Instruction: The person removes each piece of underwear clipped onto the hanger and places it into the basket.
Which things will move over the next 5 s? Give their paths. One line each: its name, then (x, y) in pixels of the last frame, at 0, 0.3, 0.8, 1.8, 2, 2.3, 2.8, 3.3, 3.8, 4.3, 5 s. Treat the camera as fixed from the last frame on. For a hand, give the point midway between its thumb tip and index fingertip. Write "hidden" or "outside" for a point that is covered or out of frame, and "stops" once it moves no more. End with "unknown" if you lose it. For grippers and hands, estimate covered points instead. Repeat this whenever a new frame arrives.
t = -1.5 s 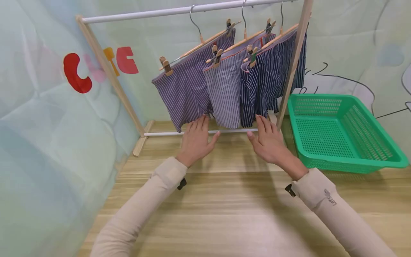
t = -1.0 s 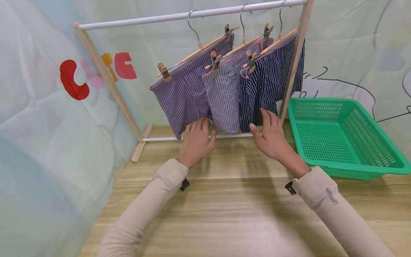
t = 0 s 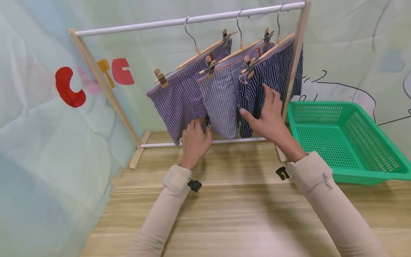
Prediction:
navy striped boxer shorts: (273, 77) (273, 77) (273, 77) (277, 60) (279, 56) (250, 100) (253, 101) (253, 100) (254, 102) (254, 103) (252, 111)
wooden clip hanger: (276, 46) (276, 46) (276, 46) (277, 45) (276, 44) (273, 43) (274, 42) (272, 38) (273, 38) (273, 40) (271, 53)
left hand: (199, 124) (198, 121) (197, 120) (198, 120) (197, 119) (197, 119) (195, 117) (193, 117) (192, 115) (193, 116) (202, 121)
right hand: (245, 98) (245, 86) (237, 76) (245, 71) (245, 72) (246, 70) (251, 69) (250, 70) (251, 73) (252, 78) (248, 89)

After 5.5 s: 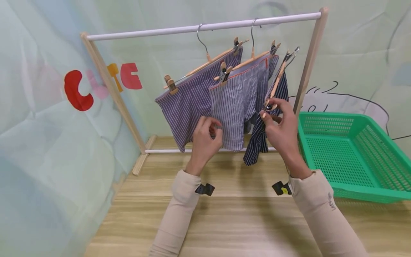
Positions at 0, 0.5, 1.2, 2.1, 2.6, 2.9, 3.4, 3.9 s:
navy striped boxer shorts: (259, 130) (257, 138) (253, 140) (275, 108) (276, 109) (276, 110) (275, 115) (276, 118)
wooden clip hanger: (281, 74) (274, 89) (273, 92) (269, 97) (269, 100) (268, 100) (268, 102) (267, 107)
left hand: (211, 127) (212, 126) (220, 120) (237, 122) (242, 123) (241, 123) (240, 125) (234, 125)
right hand: (256, 108) (251, 118) (247, 118) (243, 122) (241, 124) (238, 126) (234, 129) (231, 130)

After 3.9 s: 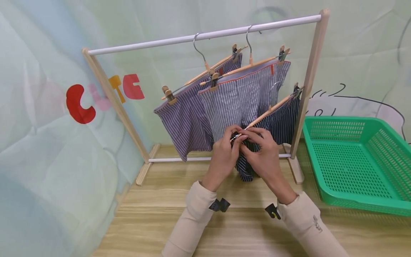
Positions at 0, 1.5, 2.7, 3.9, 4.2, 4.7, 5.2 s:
navy striped boxer shorts: (277, 125) (251, 143) (248, 146) (249, 150) (248, 152) stops
wooden clip hanger: (268, 113) (259, 115) (257, 121) (259, 130) (259, 133) stops
left hand: (234, 132) (219, 127) (210, 126) (211, 130) stops
right hand: (232, 137) (263, 121) (284, 113) (297, 114) (297, 118) (298, 121) (294, 123)

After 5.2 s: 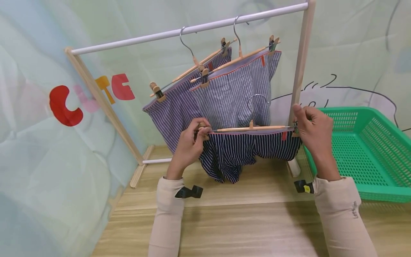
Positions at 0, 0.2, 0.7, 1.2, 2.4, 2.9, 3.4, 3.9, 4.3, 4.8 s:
navy striped boxer shorts: (244, 148) (244, 149) (244, 150) (245, 151) (246, 152) (247, 153) (247, 154) (243, 158) (237, 168) (237, 168)

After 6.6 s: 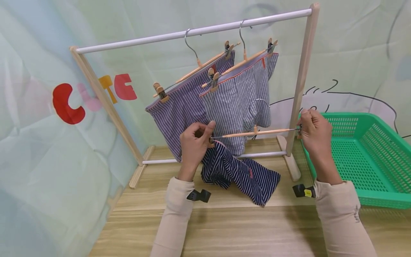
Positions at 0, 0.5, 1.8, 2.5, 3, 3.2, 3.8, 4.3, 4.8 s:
navy striped boxer shorts: (239, 172) (239, 174) (240, 175) (238, 175) (238, 184) stops
wooden clip hanger: (256, 133) (255, 134) (253, 134) (253, 134) (253, 134) (253, 135) (252, 131) (251, 129) (250, 126)
right hand: (292, 118) (292, 118) (291, 118) (291, 118) (289, 120) (288, 120) (282, 115) (273, 116) (250, 125)

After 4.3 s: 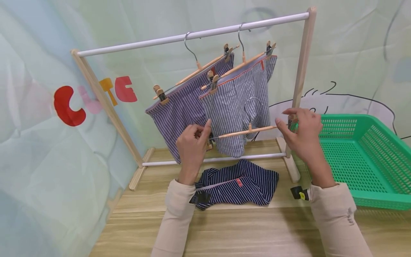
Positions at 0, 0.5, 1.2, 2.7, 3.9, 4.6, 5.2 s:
wooden clip hanger: (250, 131) (249, 128) (251, 127) (250, 119) (261, 76) (265, 57) (269, 48)
left hand: (201, 129) (200, 128) (204, 129) (205, 128) (208, 136) (208, 138) (212, 139)
right hand: (272, 117) (250, 127) (241, 128) (247, 116) (256, 74) (259, 56) (260, 49)

